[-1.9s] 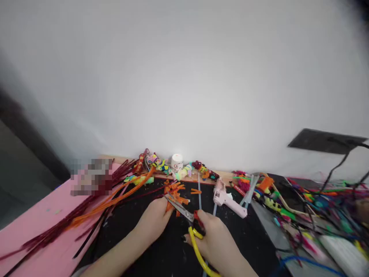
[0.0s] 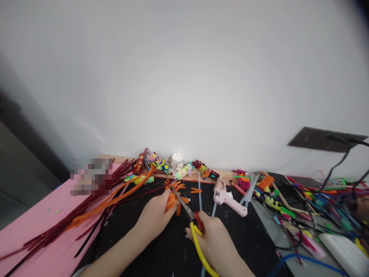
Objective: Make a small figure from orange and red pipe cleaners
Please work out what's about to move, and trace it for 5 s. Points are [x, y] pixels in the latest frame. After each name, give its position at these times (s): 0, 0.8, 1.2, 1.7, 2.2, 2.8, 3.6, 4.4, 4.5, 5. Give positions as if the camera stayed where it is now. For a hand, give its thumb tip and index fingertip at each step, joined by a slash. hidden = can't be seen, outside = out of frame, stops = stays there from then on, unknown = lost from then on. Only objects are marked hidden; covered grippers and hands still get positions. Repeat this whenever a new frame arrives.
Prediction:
scissors with red and yellow handles: [194, 219] [203, 211] [203, 210] [200, 212] [195, 215] [197, 216] [197, 213] [196, 215] [197, 214] [198, 210]
orange pipe cleaner figure body: [171, 201] [171, 197] [176, 192] [173, 196] [171, 199] [172, 199] [173, 197] [174, 198] [173, 197] [172, 195]
left hand: [177, 202]/[176, 200] [177, 197]/[176, 193] [175, 194]/[174, 194] [179, 199]/[177, 191] [176, 201]/[176, 202] [177, 199]/[179, 197] [178, 199]/[180, 201] [177, 199]/[180, 198] [178, 199]/[177, 201] [178, 199]/[179, 193]
right hand: [192, 229]/[200, 231] [199, 212]/[207, 220] [198, 216]/[206, 220] [198, 218]/[203, 215] [192, 226]/[200, 222] [196, 226]/[205, 227] [196, 225]/[201, 216] [194, 226]/[203, 226] [195, 223]/[204, 225] [197, 224]/[201, 215]

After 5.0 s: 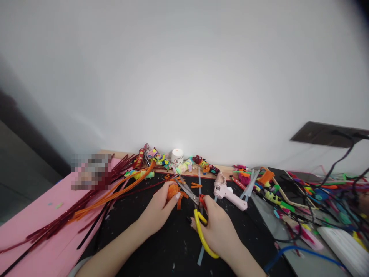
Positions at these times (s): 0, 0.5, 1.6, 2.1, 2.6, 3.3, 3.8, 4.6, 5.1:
right hand: [197, 218]/[201, 209] [197, 218]/[198, 209] [193, 222]/[197, 208] [195, 220]/[199, 215] [195, 219]/[200, 217] [198, 218]/[200, 207] [197, 219]/[198, 212] [193, 217]/[201, 220] [196, 217]/[201, 212]

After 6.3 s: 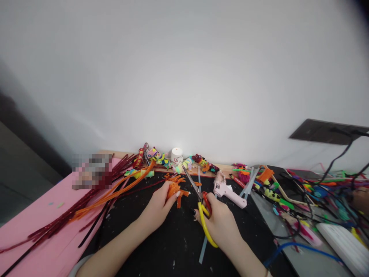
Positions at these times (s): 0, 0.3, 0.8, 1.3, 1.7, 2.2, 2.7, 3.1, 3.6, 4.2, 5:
scissors with red and yellow handles: [201, 201] [195, 204] [195, 206] [204, 200] [196, 204] [196, 208] [199, 205] [195, 205] stops
right hand: [199, 211]/[206, 211] [196, 217]/[199, 210] [195, 218]/[202, 216] [201, 210]/[206, 206] [196, 217]/[200, 214] [194, 219]/[201, 218] [196, 213]/[203, 214] [194, 218]/[197, 207] [194, 218]/[198, 216] [194, 214]/[202, 217] [193, 218]/[201, 216]

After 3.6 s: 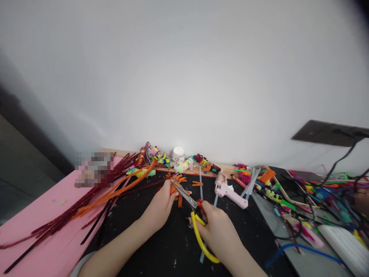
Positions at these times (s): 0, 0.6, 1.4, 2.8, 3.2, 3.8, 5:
scissors with red and yellow handles: [195, 206] [196, 205] [197, 206] [190, 203] [157, 218] stops
orange pipe cleaner figure body: [173, 189] [174, 188] [175, 190] [153, 185] [165, 188] [166, 184] [161, 180]
left hand: [175, 192]/[175, 192] [175, 191]/[177, 185] [177, 193]/[181, 190] [162, 181]/[161, 183] [168, 187]/[169, 182] [171, 184]/[170, 183] [161, 172]/[164, 174]
right hand: [195, 217]/[199, 216] [196, 214]/[203, 216] [194, 217]/[202, 215] [196, 212]/[195, 203] [169, 231]/[162, 218] [186, 201]/[179, 198] [199, 186]/[195, 179]

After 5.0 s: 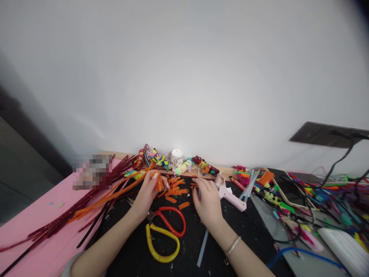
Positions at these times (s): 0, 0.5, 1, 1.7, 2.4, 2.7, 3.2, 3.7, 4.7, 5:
orange pipe cleaner figure body: [158, 182] hidden hidden [175, 187] [171, 189] [173, 192] [172, 195] [173, 196] [170, 190] [168, 190]
dark red coiled pipe cleaner: hidden hidden [167, 178] [180, 186] [184, 184] [181, 188] [176, 193] [176, 193] [179, 182] [175, 193]
right hand: [197, 188]/[192, 181] [169, 198]/[165, 190] [165, 191]/[163, 190] [183, 184]/[185, 196] [188, 181]/[192, 194] [184, 185]/[190, 199] [179, 190]/[184, 203] [178, 189]/[179, 206] [187, 181]/[188, 194] [182, 191]/[178, 196]

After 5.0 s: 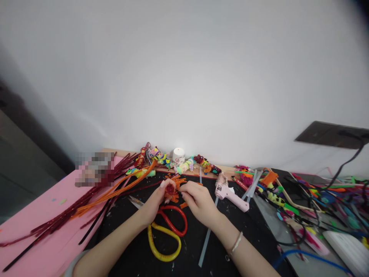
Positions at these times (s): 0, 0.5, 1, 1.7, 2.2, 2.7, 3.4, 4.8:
orange pipe cleaner figure body: [170, 189] [171, 193] [172, 194] [171, 193] [169, 187] [172, 193] [169, 195] [173, 199]
dark red coiled pipe cleaner: [176, 192] [175, 194] [176, 194] [178, 194] [198, 178] hidden hidden hidden
pink hot glue gun: [228, 192] [228, 192] [228, 192] [228, 192] [228, 192] [226, 189] [231, 183] [207, 205]
left hand: [164, 180]/[175, 192] [172, 184]/[172, 196] [174, 185]/[171, 197] [172, 184]/[173, 196] [176, 189]/[175, 189] [181, 197]/[180, 189] [176, 196]/[179, 193] [179, 201]/[175, 204]
right hand: [184, 190]/[180, 195] [182, 193]/[178, 197] [182, 193]/[180, 199] [182, 193]/[185, 202] [200, 174]/[197, 183] [227, 186]/[225, 180] [231, 191]/[232, 181] [200, 216]/[201, 217]

